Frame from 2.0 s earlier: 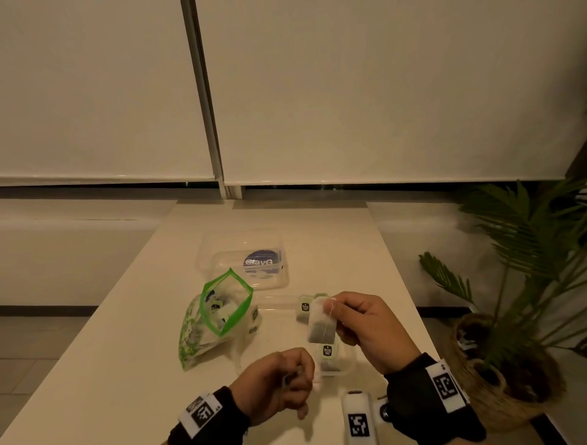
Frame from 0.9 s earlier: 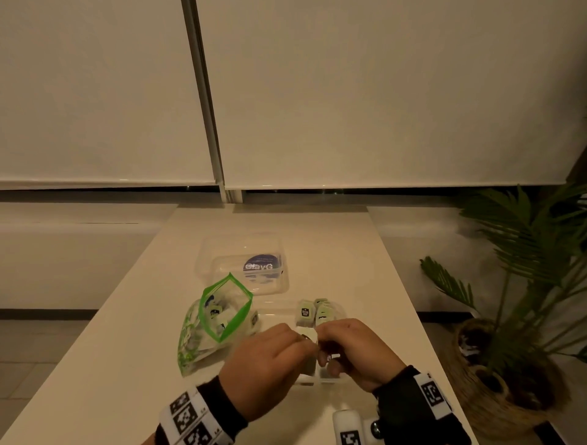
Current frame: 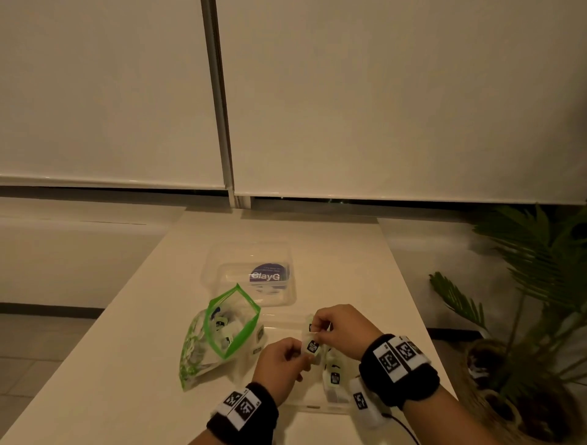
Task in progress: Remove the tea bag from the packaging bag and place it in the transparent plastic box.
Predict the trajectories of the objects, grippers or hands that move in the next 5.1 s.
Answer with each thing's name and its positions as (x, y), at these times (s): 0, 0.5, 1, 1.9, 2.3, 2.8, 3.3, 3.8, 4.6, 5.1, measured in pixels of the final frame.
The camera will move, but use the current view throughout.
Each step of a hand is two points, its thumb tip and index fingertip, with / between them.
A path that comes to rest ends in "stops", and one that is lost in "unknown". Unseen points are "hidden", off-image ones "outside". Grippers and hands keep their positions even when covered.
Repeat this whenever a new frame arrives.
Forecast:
tea bag with green tag: hidden hidden hidden (262, 299) (296, 341) (300, 357) (323, 355) (334, 379) (338, 342) (326, 395)
tea bag with green tag: hidden hidden hidden (252, 294) (288, 335) (287, 338) (255, 343) hidden hidden hidden
left hand: (308, 359)/(310, 359) (310, 360)/(301, 350) (294, 369)/(296, 372) (256, 307)/(234, 264) (313, 322)/(322, 331) (301, 325)/(313, 313) (263, 323)/(267, 316) (307, 368)/(310, 366) (329, 394)/(332, 395) (318, 361)/(323, 358)
right hand: (315, 337)/(313, 337) (318, 329)/(311, 330) (277, 326)/(273, 310) (257, 252)/(256, 266) (305, 263)/(303, 270) (303, 351)/(308, 329) (318, 337)/(321, 350) (324, 361)/(333, 368) (344, 329)/(340, 337) (318, 380)/(321, 387)

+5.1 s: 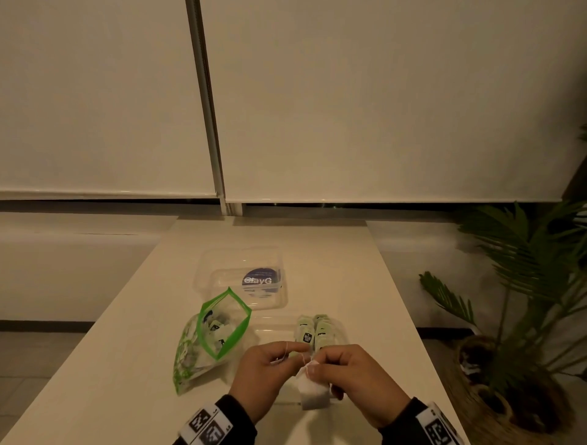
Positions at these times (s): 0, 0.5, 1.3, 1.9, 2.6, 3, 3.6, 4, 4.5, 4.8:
tea bag with green tag: (314, 387) (318, 391) (310, 389) (303, 359) (302, 357) (303, 346) (303, 339) (304, 337) hidden hidden
tea bag with green tag: hidden hidden hidden hidden (278, 376) hidden hidden hidden (287, 347) (306, 346)
left hand: (307, 357)/(311, 353) (306, 367)/(307, 362) (305, 374)/(311, 374) (298, 361)/(295, 375) (277, 346)/(265, 356) (295, 366)/(305, 355) (304, 365)/(306, 356) (289, 354)/(297, 347) (296, 321)/(313, 311) (289, 328)/(295, 331)
right hand: (306, 372)/(309, 380) (311, 376)/(312, 384) (314, 367)/(305, 374) (303, 350)/(304, 356) (308, 346)/(304, 342) (311, 327)/(308, 327) (308, 319)/(307, 318) (311, 315)/(305, 314) (289, 337)/(290, 340) (303, 333)/(316, 348)

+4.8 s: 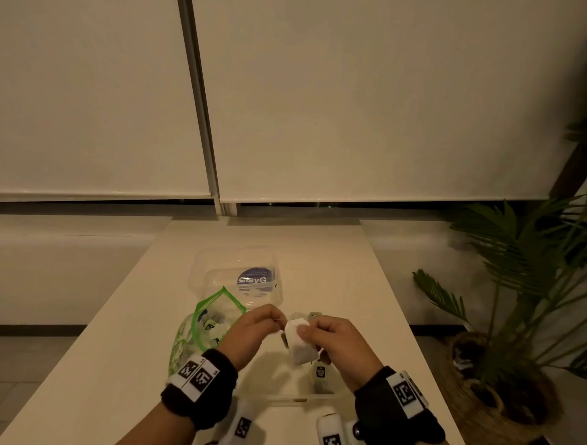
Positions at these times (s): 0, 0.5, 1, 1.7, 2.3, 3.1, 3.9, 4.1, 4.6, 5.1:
tea bag with green tag: (300, 341) (312, 337) (307, 323) (283, 359) (290, 358) (294, 345) (297, 336) (301, 351) (298, 350) (298, 344)
left hand: (282, 325)/(289, 327) (304, 345)/(307, 348) (294, 366)/(296, 364) (289, 326)/(290, 313) (285, 342)/(290, 338) (294, 341)/(277, 330) (302, 340)/(308, 355) (302, 354)/(305, 364) (300, 372)/(306, 360) (309, 372)/(301, 358)
right hand: (296, 329)/(310, 343) (307, 317)/(328, 338) (314, 301)/(308, 321) (280, 340)/(288, 361) (293, 336)/(287, 354) (300, 332)/(306, 355) (303, 331)/(302, 331) (307, 339)/(304, 339) (302, 336)/(299, 335) (303, 328)/(301, 329)

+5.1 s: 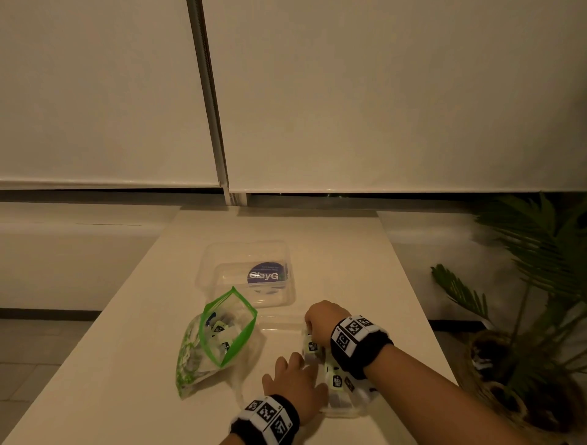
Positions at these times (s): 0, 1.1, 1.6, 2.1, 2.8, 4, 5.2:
green-rimmed packaging bag: (216, 340) (200, 325) (195, 325) (194, 375) stops
tea bag with green tag: hidden hidden hidden (270, 298) (311, 358) (319, 356) (311, 357)
left hand: (325, 382)/(316, 364) (223, 335)/(221, 353) (218, 328)/(215, 349) (246, 327)/(240, 289) (300, 335)/(310, 360) (315, 368)/(312, 379) (285, 370)/(290, 378)
right hand: (318, 332)/(316, 332) (217, 325)/(225, 329) (216, 332)/(224, 337) (270, 302)/(269, 301) (320, 354)/(319, 332) (317, 336)/(316, 341) (317, 332)/(313, 332)

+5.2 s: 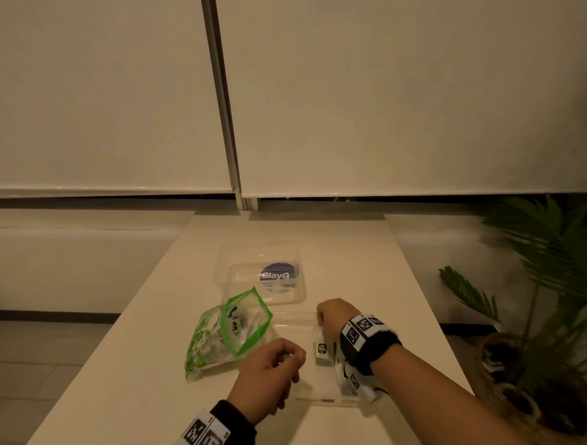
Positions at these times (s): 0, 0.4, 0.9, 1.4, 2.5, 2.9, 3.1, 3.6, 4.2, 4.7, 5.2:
tea bag with green tag: hidden hidden (316, 346) (332, 385) (323, 370) (329, 354) (327, 343) (323, 345) (325, 358) (323, 346) (323, 339)
left hand: (300, 355)/(304, 362) (318, 334)/(319, 337) (248, 318)/(254, 308) (277, 331)/(273, 340) (303, 324)/(304, 322) (319, 340)/(321, 344) (325, 344)/(321, 344) (315, 347)/(319, 346) (324, 375)/(328, 370) (332, 376)/(326, 365) (307, 367)/(304, 370)
right hand: (328, 326)/(324, 326) (268, 330)/(265, 303) (301, 328)/(301, 334) (322, 368)/(315, 372) (314, 343)/(313, 357) (326, 331)/(315, 338) (328, 321)/(319, 328) (324, 336)/(324, 331) (327, 349)/(321, 347) (331, 336)/(326, 334) (273, 307)/(271, 304)

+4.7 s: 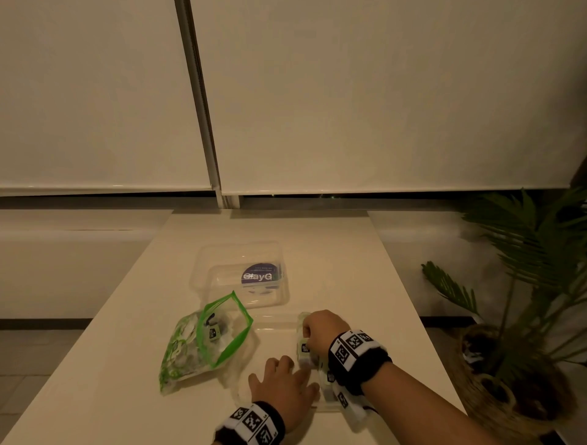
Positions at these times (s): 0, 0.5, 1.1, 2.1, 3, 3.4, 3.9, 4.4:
tea bag with green tag: (305, 351) (305, 344) (304, 334) hidden hidden hidden hidden hidden
bunch of tea bags: hidden hidden hidden (227, 310) (295, 376) (292, 388) (295, 386) (260, 388)
tea bag with green tag: hidden hidden hidden hidden (284, 348) (286, 346) (300, 351) (308, 360)
left hand: (314, 382)/(309, 370) (288, 376)/(285, 378) (189, 326)/(188, 329) (194, 324)/(189, 339) (301, 381)/(306, 343) (307, 381)/(308, 355) (306, 376)/(311, 352) (271, 376)/(271, 363)
right hand: (314, 340)/(309, 337) (252, 314)/(251, 309) (202, 346)/(196, 328) (241, 296)/(237, 303) (299, 335)/(293, 330) (300, 323)/(298, 326) (316, 327)/(310, 335) (314, 353)/(302, 349)

